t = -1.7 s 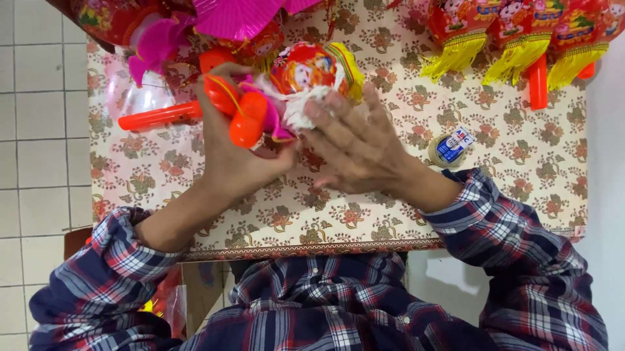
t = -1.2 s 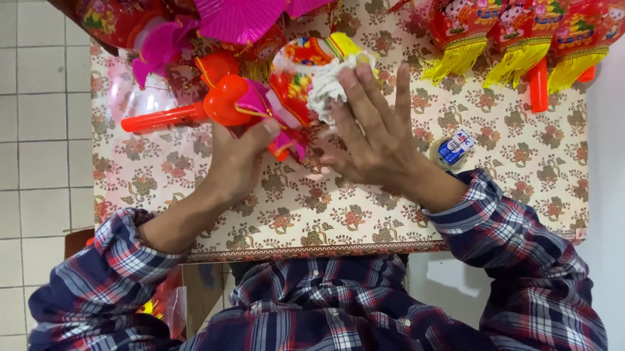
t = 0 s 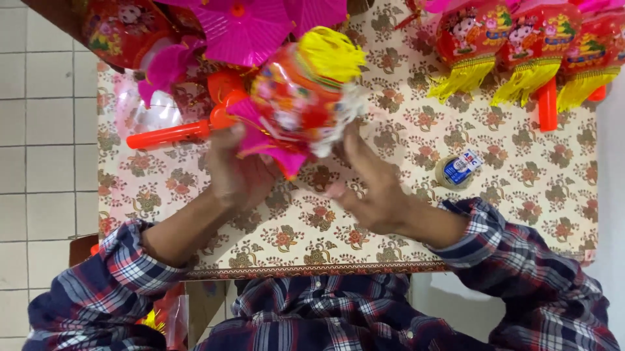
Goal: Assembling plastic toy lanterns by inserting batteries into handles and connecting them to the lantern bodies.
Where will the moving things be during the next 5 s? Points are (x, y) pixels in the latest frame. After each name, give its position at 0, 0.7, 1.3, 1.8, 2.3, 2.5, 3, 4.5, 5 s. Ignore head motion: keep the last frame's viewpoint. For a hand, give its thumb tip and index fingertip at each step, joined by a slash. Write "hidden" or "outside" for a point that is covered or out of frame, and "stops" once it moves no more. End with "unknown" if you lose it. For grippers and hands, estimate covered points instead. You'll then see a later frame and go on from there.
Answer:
red toy lantern with pink top and yellow tassel: (298, 98) (311, 102) (317, 134) (320, 126) (317, 117) (316, 113) (329, 115) (344, 108) (327, 119)
white cleaning rag: (342, 117) (344, 152) (332, 199) (328, 198) (326, 178) (346, 174) (350, 195) (352, 201) (352, 201)
left hand: (243, 126)/(278, 110) (298, 156)/(267, 103) (262, 190)/(237, 145) (281, 174)/(273, 125) (285, 166)/(273, 115) (305, 176)/(253, 128) (322, 167)/(294, 162) (318, 110)/(314, 36) (304, 116)/(317, 48)
right hand: (333, 183)/(334, 119) (335, 170)/(350, 145) (336, 213)/(332, 186) (336, 212)/(329, 190) (327, 183)/(323, 167) (339, 184)/(337, 162) (346, 199)/(339, 188) (359, 154)/(372, 172) (359, 188)/(344, 190)

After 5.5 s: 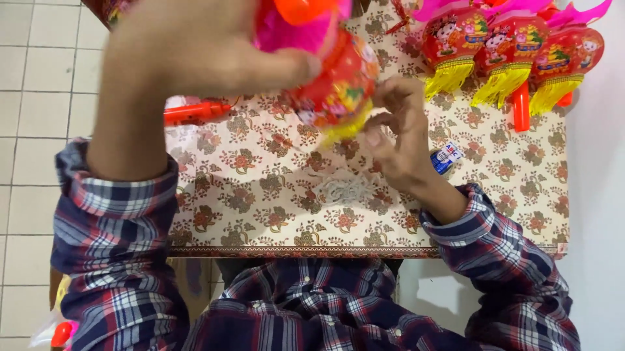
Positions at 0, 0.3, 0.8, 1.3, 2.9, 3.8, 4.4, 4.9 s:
red toy lantern with pink top and yellow tassel: (332, 78) (371, 93) (608, 68) outside outside (579, 27) stops
red toy lantern with pink top and yellow tassel: (155, 21) (155, 21) (155, 21) (155, 21) (155, 21) (155, 21) (155, 21) (227, 76)
orange tube handle: (184, 114) (184, 114) (184, 114) (184, 114) (184, 114) (184, 114) (184, 114) (206, 151)
left hand: (314, 71)/(315, 6) (360, 57)/outside (352, 24)/(369, 1) (534, 39)/(561, 2) unknown
right hand: (367, 127)/(382, 95) (376, 116)/(409, 57) (552, 97)/(591, 55) outside (545, 36)/(597, 12) (306, 84)/(316, 49) (307, 124)/(315, 93) (294, 142)/(306, 83)

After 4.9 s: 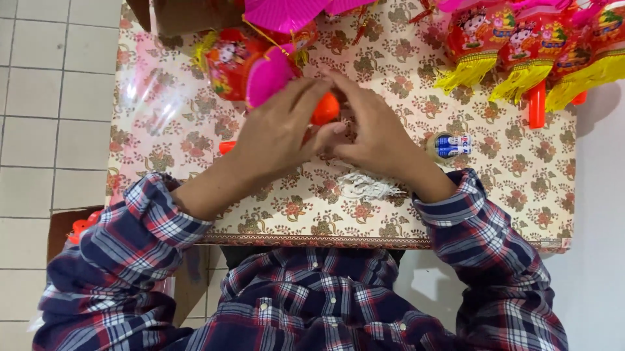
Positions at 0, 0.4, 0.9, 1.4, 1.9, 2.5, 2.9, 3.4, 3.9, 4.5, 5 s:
red toy lantern with pink top and yellow tassel: (244, 68) (277, 82) (284, 105) (222, 130) (185, 131) (185, 98) stops
orange tube handle: (229, 147) (333, 139) (341, 158) (353, 194) (339, 180) (366, 147) (379, 137) (372, 149) (382, 146) (378, 139) (377, 137)
left hand: (341, 126)/(330, 82) (342, 136)/(332, 111) (307, 135)/(301, 85) (254, 158)/(243, 115) (208, 151)/(197, 107) (341, 176)/(336, 132) (352, 136)/(354, 117) (363, 149)/(345, 130) (360, 147)/(342, 134) (353, 137)/(346, 121) (354, 139)/(346, 120)
right hand: (310, 138)/(321, 78) (356, 111)/(358, 88) (363, 105)/(371, 71) (331, 142)/(325, 115) (323, 193)/(308, 140) (367, 156)/(359, 127) (390, 132)/(377, 127) (377, 152)/(369, 140) (373, 143)/(380, 127) (377, 142)/(384, 125) (379, 140)/(382, 122)

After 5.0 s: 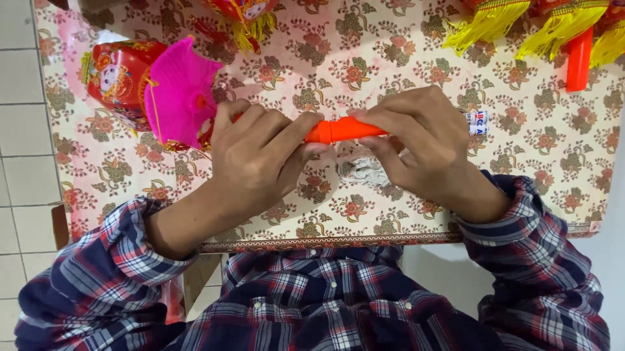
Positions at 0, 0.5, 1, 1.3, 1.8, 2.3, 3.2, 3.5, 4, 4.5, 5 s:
orange tube handle: (361, 128) (361, 130) (365, 133) (369, 128) (358, 135) (356, 142) (402, 112) (398, 116) (373, 145) (361, 163) (334, 149)
pair of blue and white batteries: (476, 122) (476, 122) (476, 122) (476, 122) (476, 122) (476, 122) (476, 122) (476, 122) (476, 122) (479, 111) (406, 127)
left hand: (326, 139)/(315, 115) (321, 134)/(315, 117) (322, 134)/(317, 123) (332, 142)/(318, 122) (336, 147)/(319, 126) (340, 149)/(323, 127) (329, 134)/(314, 122) (347, 140)/(325, 107) (360, 140)/(376, 126) (363, 181)/(376, 148) (351, 160)/(352, 134)
right hand: (361, 136)/(363, 112) (359, 139)/(358, 112) (355, 149)/(353, 110) (351, 142)/(355, 116) (352, 138)/(362, 131) (344, 150)/(347, 125) (389, 120)/(401, 92) (396, 130)/(419, 91) (479, 108)/(481, 75) (481, 106)/(479, 97) (420, 133)/(428, 114)

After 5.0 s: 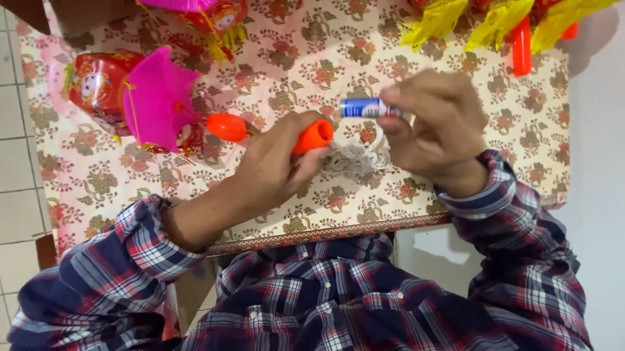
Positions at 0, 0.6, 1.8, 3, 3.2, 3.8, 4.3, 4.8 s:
orange tube handle: (311, 138) (320, 142) (326, 144) (347, 120) (342, 121) (346, 116) (349, 118) (355, 113)
pair of blue and white batteries: (369, 108) (351, 127) hidden (330, 117) (321, 124) hidden hidden hidden
left hand: (327, 148)/(326, 123) (335, 150)/(337, 116) (334, 154)/(338, 128) (301, 131)/(301, 116) (315, 140)/(308, 113) (302, 114)/(302, 102) (304, 115)/(304, 105) (309, 116)/(301, 101)
right hand: (384, 115)/(387, 96) (363, 135)/(363, 122) (349, 166)/(347, 147) (352, 125)/(341, 126) (353, 121)/(342, 122) (346, 117)/(348, 105) (354, 117)/(340, 115) (354, 120)/(353, 96)

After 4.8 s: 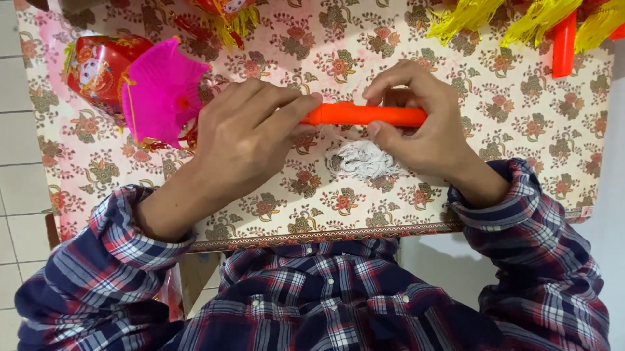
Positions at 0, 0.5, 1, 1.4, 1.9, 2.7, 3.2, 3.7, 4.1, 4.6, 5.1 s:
orange tube handle: (371, 115) (372, 116) (371, 112) (367, 109) (369, 112) (369, 109) (367, 98) (363, 99) (367, 104) (364, 107) (356, 123)
left hand: (321, 115)/(313, 99) (318, 117)/(314, 104) (318, 119)/(307, 98) (313, 119)/(302, 97) (323, 127)/(310, 104) (316, 118)/(307, 96) (308, 110)/(301, 87) (308, 112)/(303, 89) (312, 115)/(304, 93) (308, 114)/(304, 91) (325, 128)/(314, 106)
right hand: (370, 121)/(371, 95) (391, 95)/(381, 91) (371, 115)/(373, 96) (372, 120)/(374, 97) (395, 90)/(375, 104) (399, 81)/(393, 123) (388, 95)/(381, 83) (395, 93)/(380, 80) (393, 93)/(383, 99) (358, 123)/(370, 94) (371, 102)/(376, 144)

